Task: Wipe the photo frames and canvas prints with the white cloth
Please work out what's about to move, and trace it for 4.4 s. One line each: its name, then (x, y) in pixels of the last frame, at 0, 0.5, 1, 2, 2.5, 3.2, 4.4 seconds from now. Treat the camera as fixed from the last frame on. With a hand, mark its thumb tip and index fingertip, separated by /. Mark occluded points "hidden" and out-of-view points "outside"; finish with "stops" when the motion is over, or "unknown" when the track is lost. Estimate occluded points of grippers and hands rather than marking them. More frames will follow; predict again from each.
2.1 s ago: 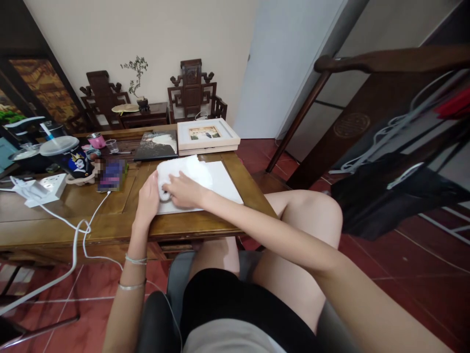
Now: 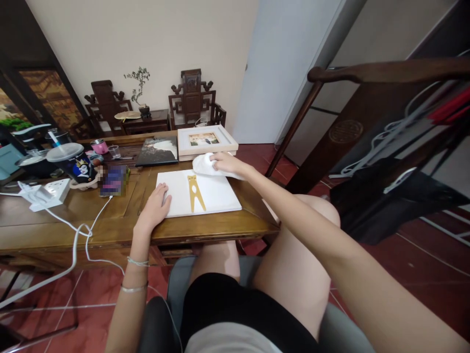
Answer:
white cloth: (210, 166) (229, 198) (221, 187) (210, 169) (227, 203) (207, 185) (193, 199)
right hand: (217, 169)/(216, 167) (248, 206)/(249, 202) unknown

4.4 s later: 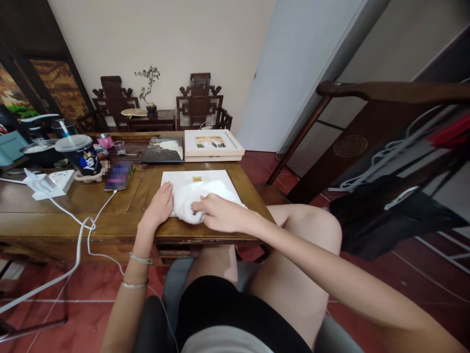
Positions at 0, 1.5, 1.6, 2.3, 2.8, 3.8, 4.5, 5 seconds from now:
white cloth: (200, 199) (196, 169) (209, 168) (222, 179) (225, 184) (224, 178) (217, 172) (213, 199)
right hand: (206, 215)/(197, 220) (189, 168)/(189, 169) (212, 168)/(209, 169) (232, 183)/(232, 179) (238, 191)/(238, 186) (234, 184)/(236, 180) (222, 175)/(223, 172) (226, 214)/(224, 215)

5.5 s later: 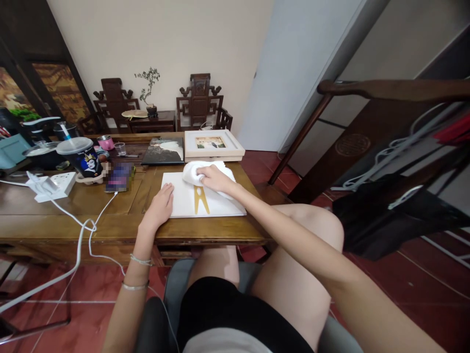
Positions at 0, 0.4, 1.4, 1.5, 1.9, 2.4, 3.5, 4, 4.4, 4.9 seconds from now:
white cloth: (203, 174) (209, 195) (198, 202) (198, 195) (183, 172) (215, 171) (220, 179) (227, 189) (219, 173) (231, 198)
right hand: (205, 181)/(201, 184) (212, 212)/(202, 216) (208, 217)/(203, 226) (211, 207)/(206, 214) (182, 176)/(176, 179) (220, 171)/(218, 170) (227, 187)/(224, 189) (239, 197)/(239, 196) (222, 182)/(218, 183) (250, 209)/(251, 208)

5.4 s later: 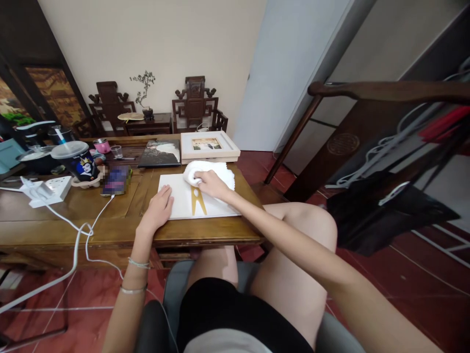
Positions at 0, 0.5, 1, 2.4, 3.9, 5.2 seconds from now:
white cloth: (207, 175) (210, 202) (205, 178) (199, 193) (220, 184) (214, 172)
right hand: (202, 184)/(196, 187) (226, 216)/(225, 218) (202, 190)/(195, 192) (209, 202)/(203, 208) (230, 188)/(229, 185) (222, 176)/(222, 173)

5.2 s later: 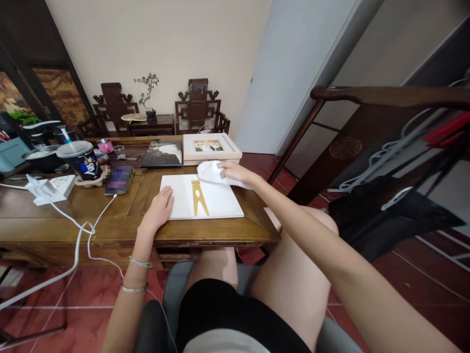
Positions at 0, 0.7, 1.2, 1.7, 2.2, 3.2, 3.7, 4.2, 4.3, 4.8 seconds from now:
white cloth: (215, 174) (224, 192) (211, 182) (203, 199) (203, 187) (190, 202) (191, 175) (199, 172) (213, 172) (228, 200)
left hand: (173, 197)/(176, 191) (172, 197)/(176, 191) (173, 197)/(176, 191) (173, 197)/(176, 191) (173, 197)/(176, 191) (163, 184)/(165, 175) (177, 200)/(178, 190) stops
right hand: (224, 177)/(224, 174) (236, 195)/(236, 192) (210, 195)/(202, 198) (212, 204)/(208, 209) (202, 201)/(193, 204) (198, 217)/(192, 225) (192, 180)/(187, 183) (204, 173)/(201, 173) (218, 175)/(217, 173) (247, 206)/(249, 202)

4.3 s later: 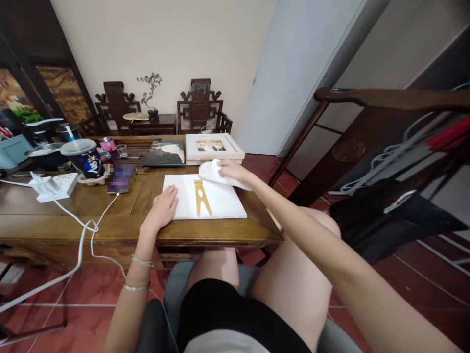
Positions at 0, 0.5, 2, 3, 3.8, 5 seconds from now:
white cloth: (216, 173) (232, 200) (218, 172) (214, 174) (210, 181) (193, 188)
left hand: (177, 199)/(180, 190) (177, 199)/(180, 190) (177, 198)/(179, 190) (177, 198)/(179, 190) (176, 198)/(180, 190) (169, 185)/(174, 177)
right hand: (222, 176)/(220, 173) (251, 206)/(253, 203) (226, 176)/(225, 172) (216, 178)/(215, 176) (214, 186)/(212, 186) (190, 204)/(183, 208)

